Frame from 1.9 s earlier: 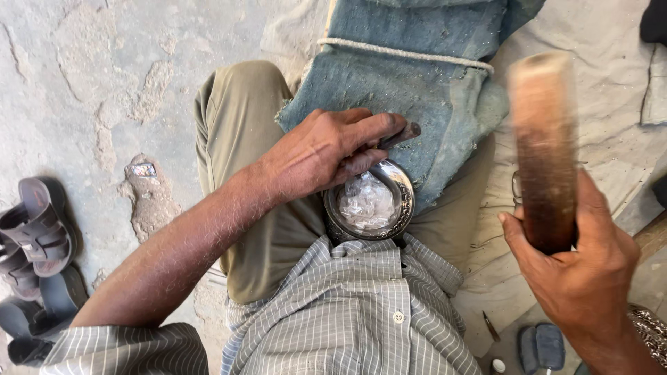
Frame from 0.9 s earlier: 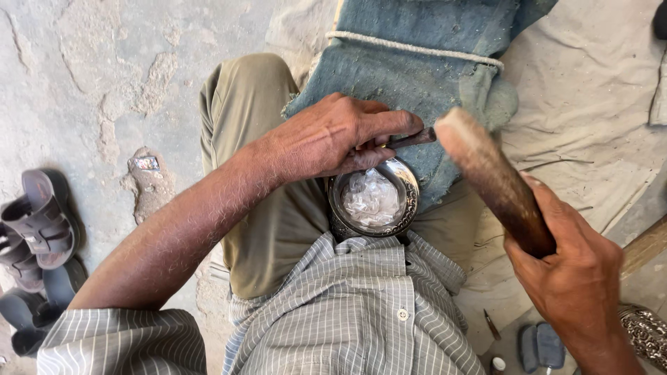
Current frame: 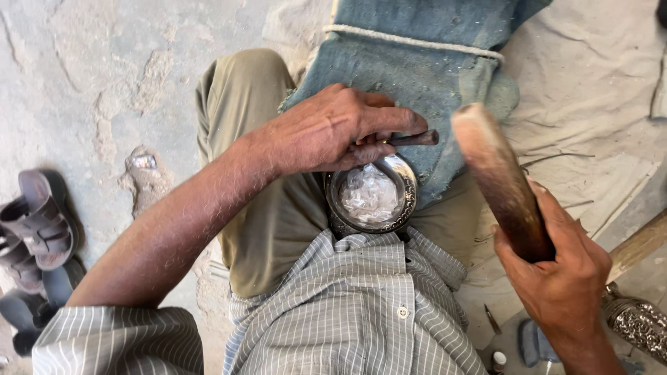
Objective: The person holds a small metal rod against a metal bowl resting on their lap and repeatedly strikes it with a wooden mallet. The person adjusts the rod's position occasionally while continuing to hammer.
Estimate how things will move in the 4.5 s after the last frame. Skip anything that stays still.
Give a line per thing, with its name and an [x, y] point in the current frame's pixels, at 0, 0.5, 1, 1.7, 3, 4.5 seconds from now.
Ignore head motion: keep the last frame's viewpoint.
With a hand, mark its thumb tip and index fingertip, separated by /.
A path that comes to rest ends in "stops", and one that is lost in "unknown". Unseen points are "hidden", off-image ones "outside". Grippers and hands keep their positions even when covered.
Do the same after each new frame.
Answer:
wooden mallet: [503, 184] [599, 240] [606, 206] [562, 199] [533, 158] [432, 125]
small dark metal rod: [409, 140] [430, 141] [430, 143] [423, 146] [412, 127] [357, 129]
left hand: [399, 155]/[432, 122] [421, 161]/[458, 133] [420, 163]/[456, 135] [416, 159]/[450, 135] [401, 144]/[425, 111] [365, 139]/[351, 102]
right hand: [499, 234]/[537, 196] [519, 258]/[554, 236] [515, 243]/[542, 228] [509, 240]/[532, 233] [526, 228]/[542, 211] [414, 180]/[427, 161]

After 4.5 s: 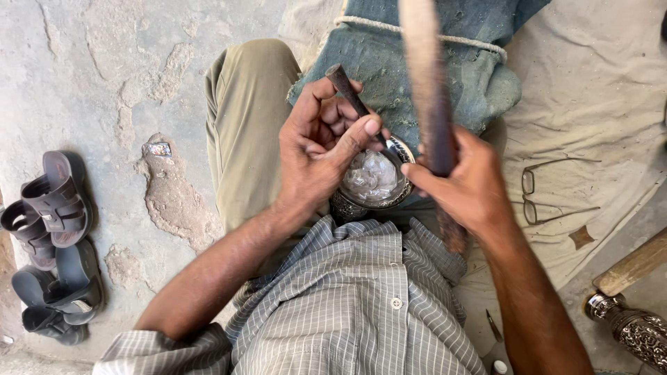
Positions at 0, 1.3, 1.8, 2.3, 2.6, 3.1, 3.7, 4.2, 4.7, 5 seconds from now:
wooden mallet: [435, 117] [463, 171] [613, 210] [563, 202] [622, 212] [570, 214] [658, 225] outside outside [580, 208]
small dark metal rod: [361, 109] [403, 99] [433, 125] [432, 146] [432, 143] [430, 146] [433, 146] [434, 149] [436, 147] [435, 131]
ornate metal bowl: [373, 175] [377, 188] [375, 181] stops
left hand: [367, 119]/[356, 84] [416, 120]/[414, 80] [424, 148]/[440, 118] [425, 160]/[459, 130] [424, 158]/[457, 130] [422, 159]/[456, 133] [423, 162]/[461, 138] [423, 162]/[462, 137] [424, 163]/[461, 139] [427, 149]/[460, 118]
right hand: [416, 169]/[429, 151] [411, 206]/[428, 189] [505, 263]/[534, 242] [577, 265]/[606, 228] [577, 256]/[615, 232] [565, 255]/[596, 245] [565, 251]/[593, 236] [570, 250]/[593, 247] [580, 246]/[616, 244] [542, 245]/[569, 231]

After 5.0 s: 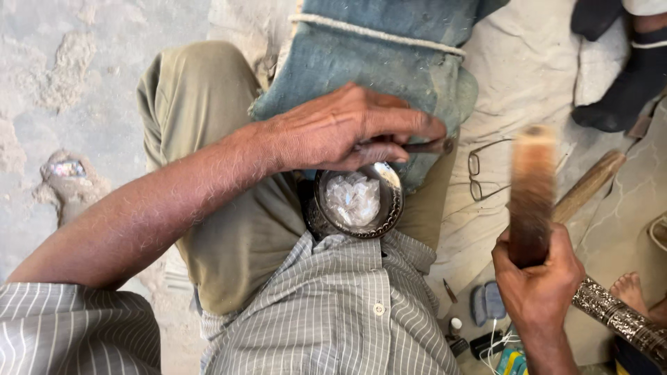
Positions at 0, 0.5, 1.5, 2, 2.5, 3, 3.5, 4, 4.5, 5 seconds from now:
wooden mallet: [533, 198] [563, 175] [507, 195] [574, 228] [574, 229] [554, 220] [515, 220] [502, 166] [478, 161] [538, 172]
small dark metal rod: [419, 148] [406, 146] [406, 151] [408, 155] [413, 158] [410, 158] [403, 138] [395, 131] [397, 141] [401, 144]
left hand: [411, 166]/[443, 135] [396, 162]/[408, 130] [400, 166]/[426, 138] [400, 172]/[429, 145] [400, 173]/[430, 146] [401, 173]/[429, 147] [398, 157]/[409, 130] [390, 154]/[401, 119] [390, 158]/[408, 124] [393, 161]/[411, 130]
right hand: [504, 233]/[525, 219] [501, 245]/[529, 219] [487, 244]/[514, 223] [485, 244]/[512, 229] [477, 252]/[495, 246] [475, 256]/[496, 249] [453, 247]/[479, 226] [499, 214]/[521, 190] [502, 207]/[517, 189] [501, 207]/[523, 183]

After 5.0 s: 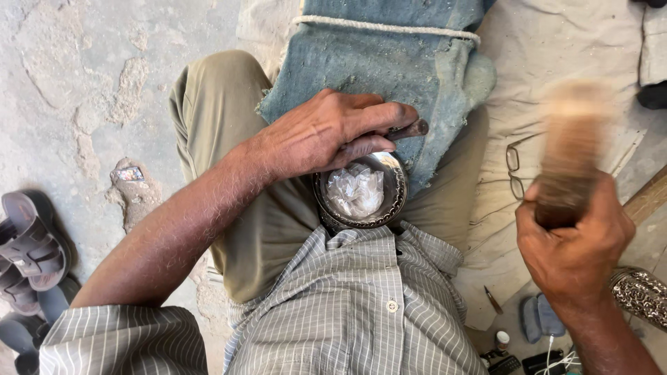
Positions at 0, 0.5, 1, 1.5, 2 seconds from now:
wooden mallet: [570, 158] [574, 169] [543, 185] [592, 191] [588, 195]
left hand: [394, 150]/[412, 118] [393, 150]/[420, 121] [397, 155]/[423, 125] stops
right hand: [528, 200]/[551, 172] [521, 202]/[536, 188] [519, 204]/[534, 192] [515, 209]/[538, 192] [518, 202]/[538, 193]

